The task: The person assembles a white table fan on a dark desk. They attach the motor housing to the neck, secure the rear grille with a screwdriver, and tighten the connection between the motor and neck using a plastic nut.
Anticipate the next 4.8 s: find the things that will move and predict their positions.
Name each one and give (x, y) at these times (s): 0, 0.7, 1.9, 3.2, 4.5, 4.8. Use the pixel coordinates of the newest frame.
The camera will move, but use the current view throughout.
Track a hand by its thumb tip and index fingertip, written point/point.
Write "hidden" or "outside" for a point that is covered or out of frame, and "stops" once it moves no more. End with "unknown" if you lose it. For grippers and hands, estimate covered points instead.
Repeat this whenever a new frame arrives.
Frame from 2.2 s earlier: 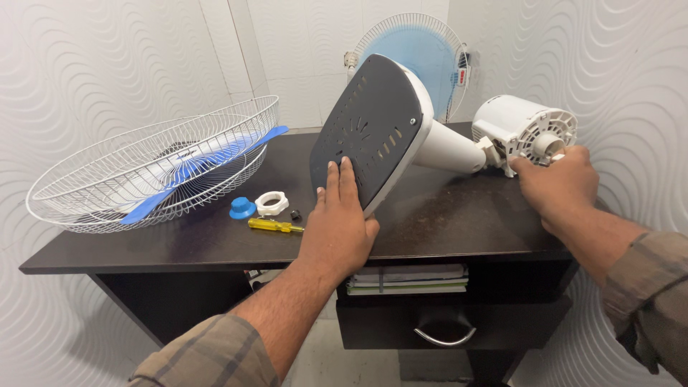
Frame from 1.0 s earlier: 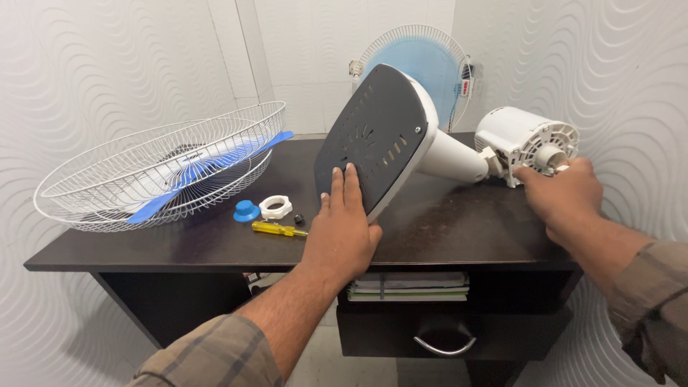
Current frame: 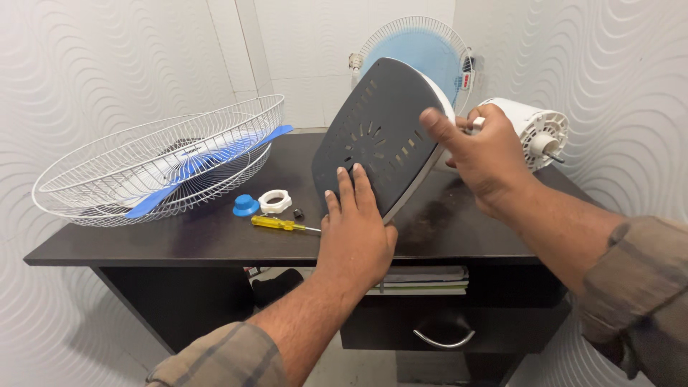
white table fan body with base and motor: (425, 140) (430, 148) (432, 157) (476, 149) (457, 147) (460, 148)
white plastic wing screw: (477, 124) (489, 125) hidden hidden (576, 164) (581, 155)
left hand: (387, 230)/(351, 170) (386, 213)/(346, 167) (375, 204)/(353, 184) (424, 220)/(409, 210) (393, 159)/(432, 174) (400, 153)/(441, 174)
right hand: (430, 118)/(457, 121) (444, 142)/(462, 129) (471, 159)/(466, 139) (562, 132)/(558, 172) (562, 132)/(565, 163) (553, 148)/(591, 140)

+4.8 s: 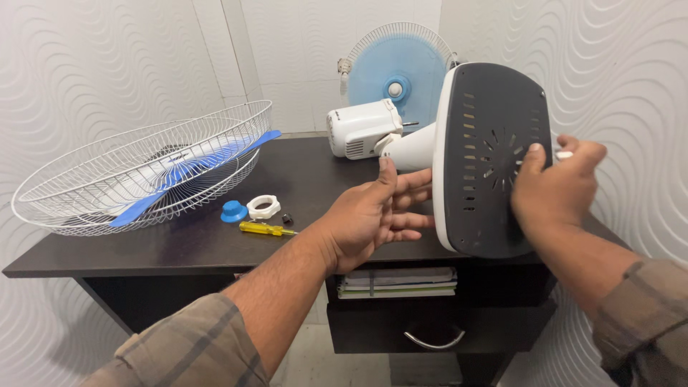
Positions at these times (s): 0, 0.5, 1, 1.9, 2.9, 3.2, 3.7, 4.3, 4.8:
white table fan body with base and motor: (446, 151) (440, 150) (442, 149) (449, 139) (448, 139) (448, 136) (459, 139) (453, 140) (459, 125)
white plastic wing screw: (563, 155) (522, 154) (486, 154) (544, 143) (567, 155) (564, 161) (466, 193) (470, 196) (473, 193)
left hand: (386, 156)/(429, 176) (376, 155)/(426, 177) (366, 153)/(436, 187) (330, 175)/(334, 185) (327, 202)/(306, 151) (329, 203)/(305, 149) (330, 198)/(309, 149) (345, 194)/(309, 141) (341, 180)/(294, 142)
right hand: (536, 148)/(573, 140) (501, 147)/(528, 145) (414, 180)/(498, 142) (505, 179)/(539, 139) (528, 171)/(561, 153) (519, 173)/(572, 144) (443, 207)/(458, 191) stops

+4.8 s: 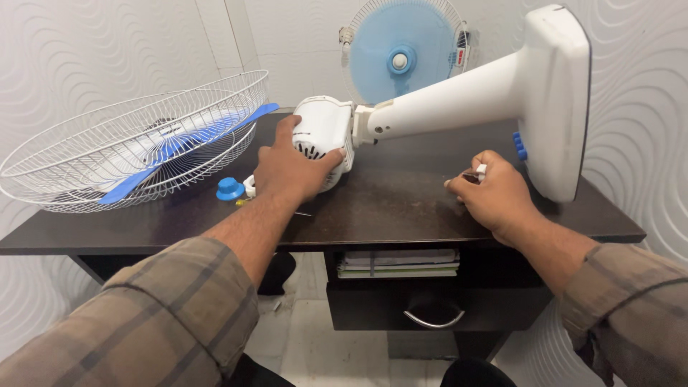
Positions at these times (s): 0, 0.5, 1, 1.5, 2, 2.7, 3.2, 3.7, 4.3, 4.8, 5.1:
white table fan body with base and motor: (468, 97) (476, 93) (501, 94) stops
white plastic wing screw: (479, 171) (473, 167) (490, 153) (448, 144) (432, 136) (423, 129) stops
left hand: (341, 156)/(292, 117) (358, 161)/(298, 132) (382, 166)/(324, 125) stops
right hand: (450, 183)/(465, 172) (479, 161)/(473, 168) (478, 148)/(481, 151) (442, 141)/(440, 145) (428, 128)/(437, 134) (428, 121)/(428, 134) (441, 124)/(422, 132) (423, 126)/(415, 136) (427, 126)/(446, 122) (432, 128)/(439, 127) (427, 130)/(417, 140)

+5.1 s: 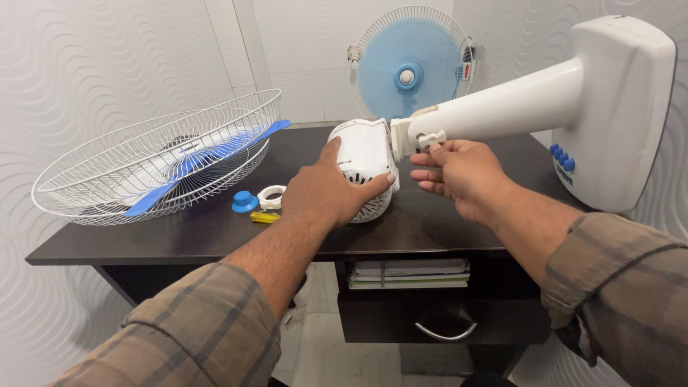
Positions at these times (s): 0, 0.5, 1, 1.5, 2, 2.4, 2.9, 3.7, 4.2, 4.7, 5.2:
right hand: (432, 144)/(422, 153) (438, 144)/(456, 125) (427, 143)/(427, 153) (434, 144)/(453, 126) (431, 143)/(439, 128) (429, 147)/(433, 157) (436, 144)/(453, 126) (440, 142)/(448, 117) (429, 161)/(435, 153) (438, 160)/(435, 131) (432, 165)/(431, 143)

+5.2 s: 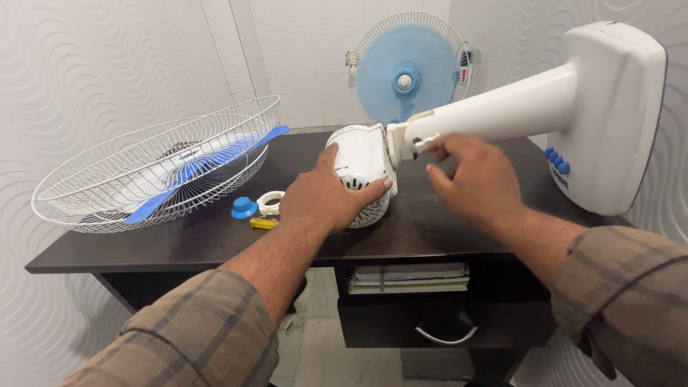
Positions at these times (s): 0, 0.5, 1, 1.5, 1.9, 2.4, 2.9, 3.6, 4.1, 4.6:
right hand: (431, 171)/(430, 149) (436, 174)/(436, 151) (425, 185)/(416, 148) (434, 180)/(442, 146) (426, 179)/(435, 151) (445, 174)/(435, 163) (434, 192)/(425, 148) (441, 189)/(432, 156) (431, 199)/(420, 149) (451, 191)/(439, 162)

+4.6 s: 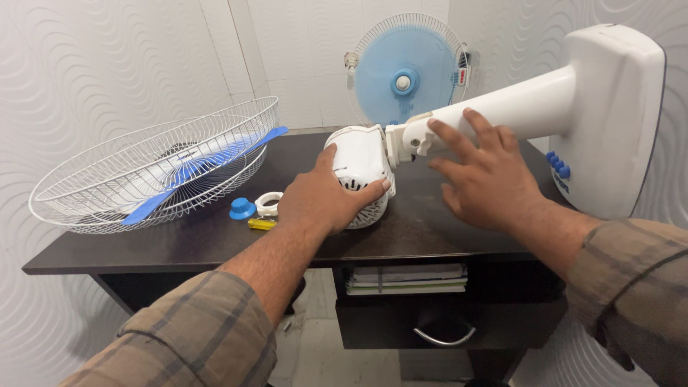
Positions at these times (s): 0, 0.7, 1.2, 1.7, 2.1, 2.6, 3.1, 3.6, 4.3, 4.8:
right hand: (450, 191)/(438, 162) (442, 194)/(423, 150) (442, 185)/(427, 151) (443, 192)/(423, 158) (444, 190)/(427, 154) (439, 193)/(421, 148) (438, 190)/(417, 144) (432, 188)/(422, 140) (421, 185)/(422, 152) (440, 189)/(426, 152)

